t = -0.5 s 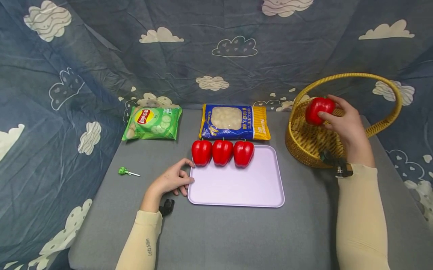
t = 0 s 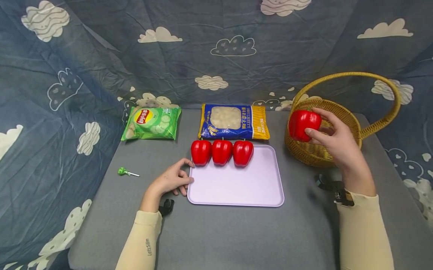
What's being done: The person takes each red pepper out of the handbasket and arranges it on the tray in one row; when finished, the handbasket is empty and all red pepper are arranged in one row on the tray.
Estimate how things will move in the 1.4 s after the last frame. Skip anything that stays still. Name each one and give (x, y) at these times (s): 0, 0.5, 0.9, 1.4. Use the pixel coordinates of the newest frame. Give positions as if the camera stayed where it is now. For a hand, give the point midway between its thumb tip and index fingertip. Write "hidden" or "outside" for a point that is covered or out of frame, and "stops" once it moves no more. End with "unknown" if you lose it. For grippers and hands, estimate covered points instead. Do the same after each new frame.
red bell pepper: (304, 125) (273, 144) (266, 152) (264, 155)
right hand: (313, 119) (281, 138) (272, 147) (270, 150)

